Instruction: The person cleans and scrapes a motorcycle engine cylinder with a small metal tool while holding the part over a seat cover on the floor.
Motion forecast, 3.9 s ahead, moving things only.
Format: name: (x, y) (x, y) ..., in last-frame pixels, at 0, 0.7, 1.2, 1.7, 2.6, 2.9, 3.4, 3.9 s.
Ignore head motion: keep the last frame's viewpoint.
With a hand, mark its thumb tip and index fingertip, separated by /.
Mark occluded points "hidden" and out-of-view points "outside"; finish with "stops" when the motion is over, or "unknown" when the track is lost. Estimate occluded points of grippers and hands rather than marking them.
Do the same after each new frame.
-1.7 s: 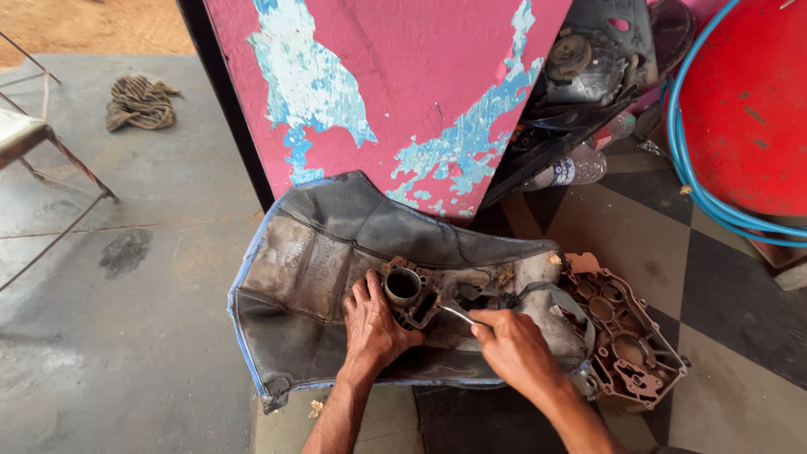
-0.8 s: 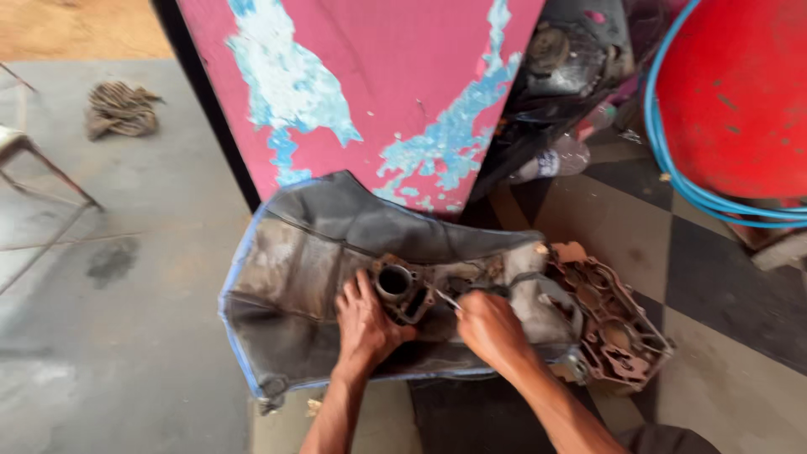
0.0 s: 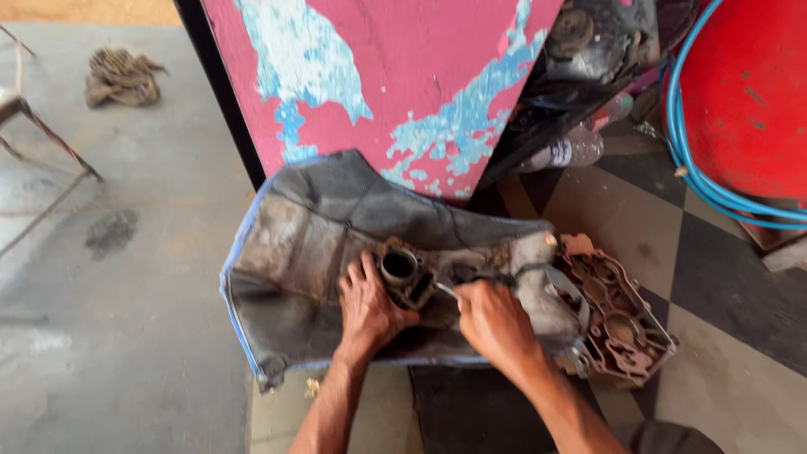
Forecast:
flat metal scraper: (450, 293) (445, 291) (464, 319) (453, 290) (450, 291) (453, 290) (451, 297) (448, 285)
right hand: (462, 297)/(459, 290) (456, 295)/(451, 294) (473, 329)/(468, 316) (463, 298)/(460, 290) (456, 293)/(454, 288) (460, 301)/(455, 291) (462, 306)/(459, 296) (459, 295)/(457, 285)

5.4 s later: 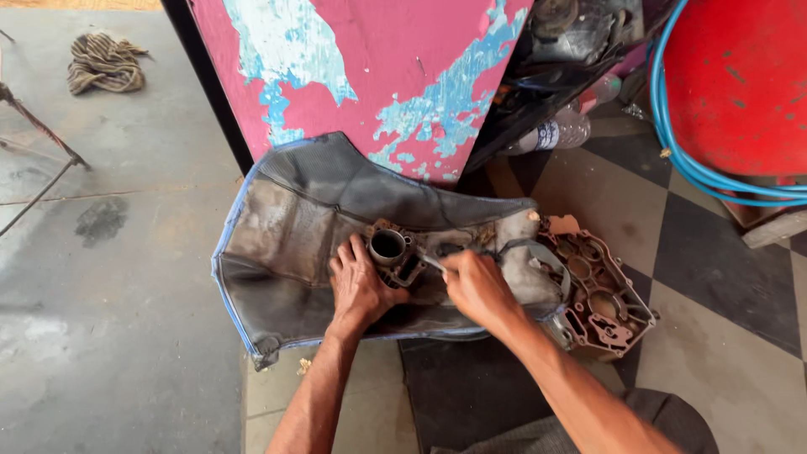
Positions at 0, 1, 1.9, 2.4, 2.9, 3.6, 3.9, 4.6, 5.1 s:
flat metal scraper: (438, 265) (442, 255) (428, 254) (447, 258) (443, 260) (465, 277) (475, 287) (472, 289) (450, 307)
left hand: (402, 293)/(355, 235) (406, 298)/(356, 235) (408, 300)/(354, 237) (409, 300)/(355, 237) (408, 300)/(355, 236) (410, 300)/(361, 235) (378, 280)/(366, 249) (366, 254)/(363, 249) (365, 241)/(354, 241)
right hand: (441, 266)/(439, 259) (449, 267)/(445, 252) (434, 262)/(431, 248) (458, 273)/(454, 259) (451, 269)/(446, 255) (472, 294)/(470, 275) (482, 309)/(481, 288) (478, 311)/(477, 289) (460, 329)/(457, 306)

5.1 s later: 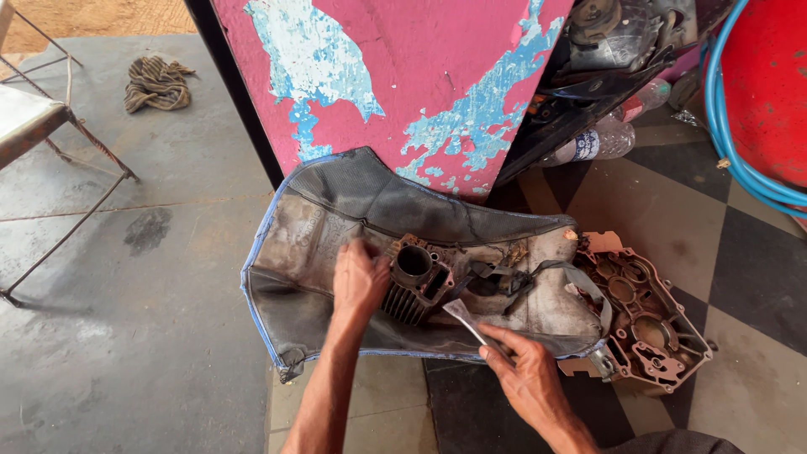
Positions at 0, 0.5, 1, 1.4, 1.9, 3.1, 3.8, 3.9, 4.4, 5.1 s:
flat metal scraper: (470, 327) (471, 332) (474, 328) (476, 326) (469, 323) (464, 323) (462, 324) (461, 325) (441, 317) (435, 303)
left hand: (385, 256)/(375, 255) (432, 315)/(405, 252) (436, 306)/(407, 260) (432, 294)/(404, 261) (402, 277)/(389, 241) (395, 281)/(367, 260) (396, 281)/(367, 261) (395, 281)/(367, 261) (394, 281)/(367, 261) (386, 279)/(370, 258)
right hand: (480, 351)/(478, 326) (480, 355)/(479, 331) (484, 352)/(482, 328) (488, 351)/(487, 328) (477, 348)/(476, 323) (468, 348)/(470, 323) (465, 348)/(467, 323) (464, 349)/(466, 323) (443, 335)/(444, 311) (449, 321)/(442, 305)

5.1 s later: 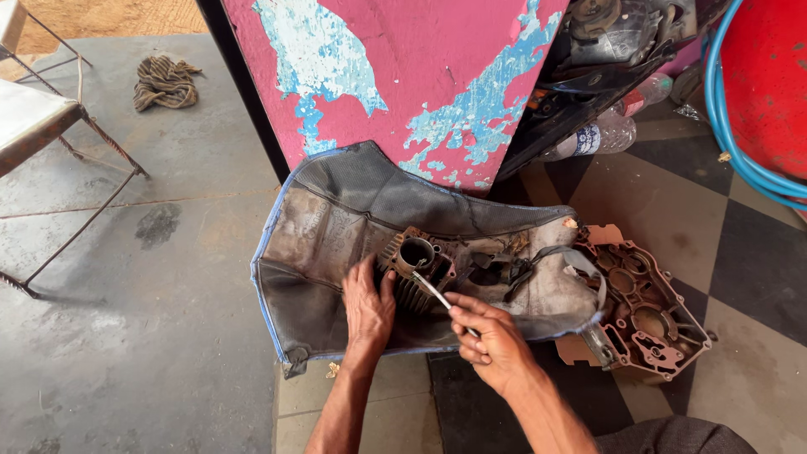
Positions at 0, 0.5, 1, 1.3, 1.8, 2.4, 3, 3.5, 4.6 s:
flat metal scraper: (440, 298) (471, 304) (474, 309) (474, 308) (467, 302) (454, 305) (404, 292) (401, 290) (415, 306)
left hand: (392, 275)/(376, 254) (418, 281)/(407, 272) (373, 255)/(374, 252) (363, 274)/(356, 261) (406, 301)/(370, 261) (405, 302)/(372, 263) (399, 303)/(371, 261) (396, 303)/(370, 260) (392, 264)/(391, 261)
right hand: (454, 315)/(447, 300) (484, 326)/(479, 305) (487, 331)/(484, 311) (485, 331)/(483, 309) (476, 329)/(475, 305) (463, 329)/(464, 307) (411, 310)/(412, 291) (403, 308)/(407, 290) (421, 325)/(421, 316)

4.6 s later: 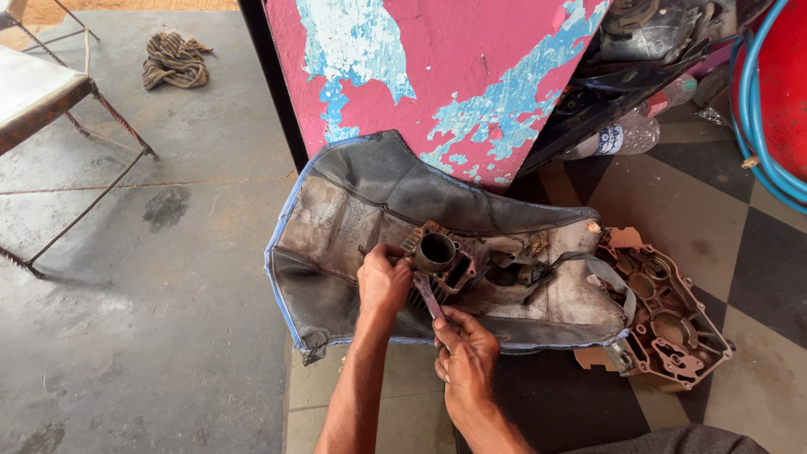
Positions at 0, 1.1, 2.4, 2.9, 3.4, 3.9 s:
finned engine cylinder: (436, 262) (436, 261) (435, 263) (438, 263) (434, 264) (454, 247)
flat metal scraper: (431, 301) (442, 306) (475, 317) (489, 293) (480, 245) (509, 222)
left hand: (409, 257)/(407, 255) (406, 264)/(413, 261) (409, 268)/(416, 266) (409, 265)/(417, 265) (415, 266)/(418, 264) (446, 263)/(437, 253)
right hand: (437, 321)/(438, 312) (453, 325)/(449, 321) (491, 341)/(483, 340) (498, 322)/(494, 335) (480, 255)/(475, 261) (510, 240)/(506, 244)

